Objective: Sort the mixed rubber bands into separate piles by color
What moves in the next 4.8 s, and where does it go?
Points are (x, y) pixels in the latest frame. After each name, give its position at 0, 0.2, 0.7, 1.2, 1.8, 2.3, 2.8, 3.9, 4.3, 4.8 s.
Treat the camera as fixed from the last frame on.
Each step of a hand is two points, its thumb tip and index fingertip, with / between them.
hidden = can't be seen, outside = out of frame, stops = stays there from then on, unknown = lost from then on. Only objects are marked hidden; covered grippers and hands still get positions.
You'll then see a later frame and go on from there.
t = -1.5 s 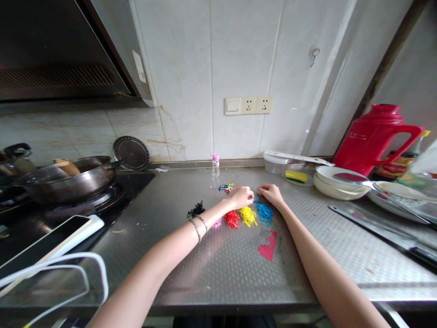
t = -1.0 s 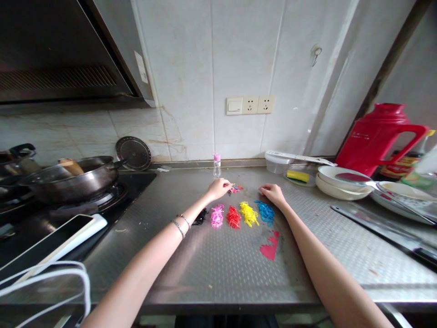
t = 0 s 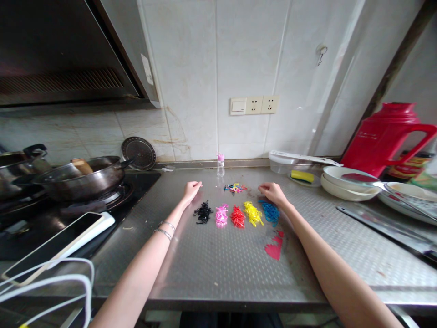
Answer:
pink rubber band: hidden hidden (240, 190) (241, 189) (222, 204) hidden hidden hidden hidden hidden
black rubber band: hidden hidden hidden hidden hidden hidden (225, 189) (224, 183) (218, 182) (205, 202)
left hand: (201, 183)/(202, 188) (202, 183)/(203, 188) (201, 183)/(202, 188) (202, 183)/(202, 189) (202, 184)/(203, 189) (204, 184)/(204, 189) (225, 190)/(223, 188) (222, 182)/(223, 182) (216, 183)/(218, 183) (205, 202)/(205, 203)
right hand: (260, 189)/(258, 190) (250, 188)/(249, 189) (244, 191)/(242, 191) (245, 188)/(243, 189) (227, 203)/(223, 205) (256, 186)/(255, 189) (262, 186)/(261, 189) stops

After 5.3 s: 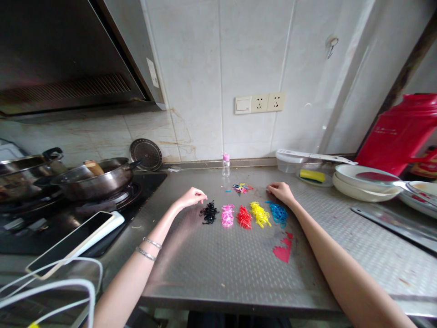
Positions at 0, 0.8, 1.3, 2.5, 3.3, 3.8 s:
blue rubber band: (228, 191) (228, 191) (228, 191) (282, 202) hidden hidden
left hand: (208, 197)/(207, 201) (205, 192)/(206, 197) (206, 193)/(207, 198) (207, 196)/(208, 199) (237, 194)/(237, 194) (243, 196)/(240, 197)
right hand: (270, 188)/(268, 190) (233, 191)/(227, 191) (233, 189)/(228, 188) (281, 192)/(279, 193) stops

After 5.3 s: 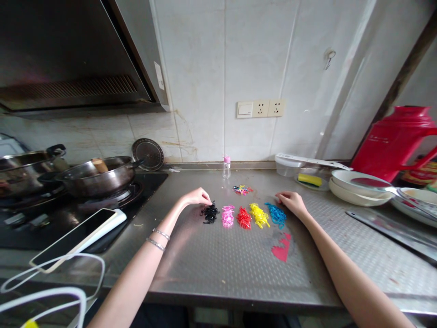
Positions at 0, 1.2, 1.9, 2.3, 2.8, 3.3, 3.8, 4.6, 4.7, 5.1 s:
red rubber band: (251, 190) (250, 189) (250, 188) (246, 200) hidden hidden hidden hidden hidden hidden
left hand: (211, 204)/(209, 206) (208, 190)/(205, 199) (209, 192)/(206, 200) (210, 193)/(206, 201) (212, 194)/(208, 202) (222, 195)/(222, 197) (235, 194)/(234, 193) (238, 191)/(237, 192) (237, 191)/(237, 193) (233, 189)/(234, 192)
right hand: (279, 195)/(276, 197) (252, 189)/(250, 183) (255, 189)/(252, 182) (250, 198)/(245, 191) (252, 196)/(247, 189) (267, 188)/(265, 187) stops

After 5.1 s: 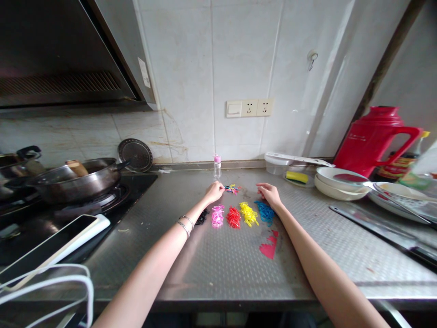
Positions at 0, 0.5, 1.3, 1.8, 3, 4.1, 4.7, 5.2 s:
pink rubber band: (225, 189) (223, 204) hidden hidden hidden hidden hidden hidden
left hand: (224, 189)/(225, 192) (226, 202)/(226, 203) (200, 183)/(202, 180) (199, 187)/(202, 186) (199, 190)/(202, 189) (215, 195)/(216, 193) (225, 190)/(224, 189) (223, 188)/(224, 190)
right hand: (259, 189)/(256, 186) (259, 189)/(256, 186) (251, 192)/(248, 191) unknown

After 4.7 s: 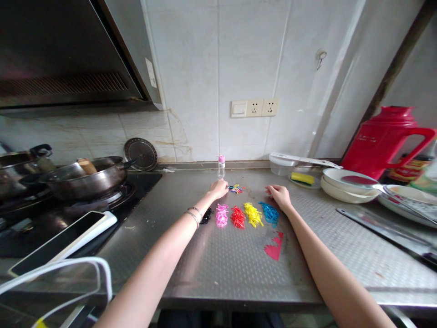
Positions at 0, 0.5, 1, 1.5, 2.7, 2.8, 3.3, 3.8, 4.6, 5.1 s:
black rubber band: (229, 188) (229, 187) (227, 185) (211, 190) (199, 204) (201, 205) hidden hidden hidden hidden
left hand: (229, 190)/(228, 189) (227, 188)/(228, 189) (226, 188)/(226, 188) (208, 193)/(208, 193) (200, 203)/(199, 205) (201, 202)/(201, 203) (200, 195)/(203, 189) (200, 195)/(203, 191) stops
right hand: (269, 188)/(265, 189) (268, 188)/(265, 191) (268, 188)/(266, 192) (268, 189)/(265, 191) (267, 190)/(264, 193) (267, 190)/(264, 193) (265, 189)/(262, 192) (245, 196)/(240, 196) (244, 195)/(239, 194) (245, 190)/(241, 191)

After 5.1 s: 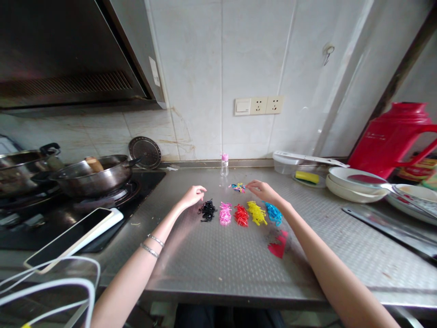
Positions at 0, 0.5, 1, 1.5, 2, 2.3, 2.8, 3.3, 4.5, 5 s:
red rubber band: (245, 188) (242, 204) hidden hidden hidden hidden hidden hidden hidden hidden
black rubber band: hidden hidden hidden (239, 188) (239, 188) (239, 187) (224, 186) (207, 201) hidden hidden
left hand: (204, 194)/(207, 192) (204, 195)/(207, 194) (218, 191)/(219, 190) (240, 191)/(240, 191) unknown
right hand: (248, 188)/(245, 190) (245, 201)/(244, 207) (268, 184)/(266, 182) (271, 186)/(267, 184) (270, 186)/(267, 185) (270, 187)/(267, 186) (270, 187)/(266, 187) (269, 187)/(266, 188) (247, 191)/(248, 193) (248, 189)/(247, 190)

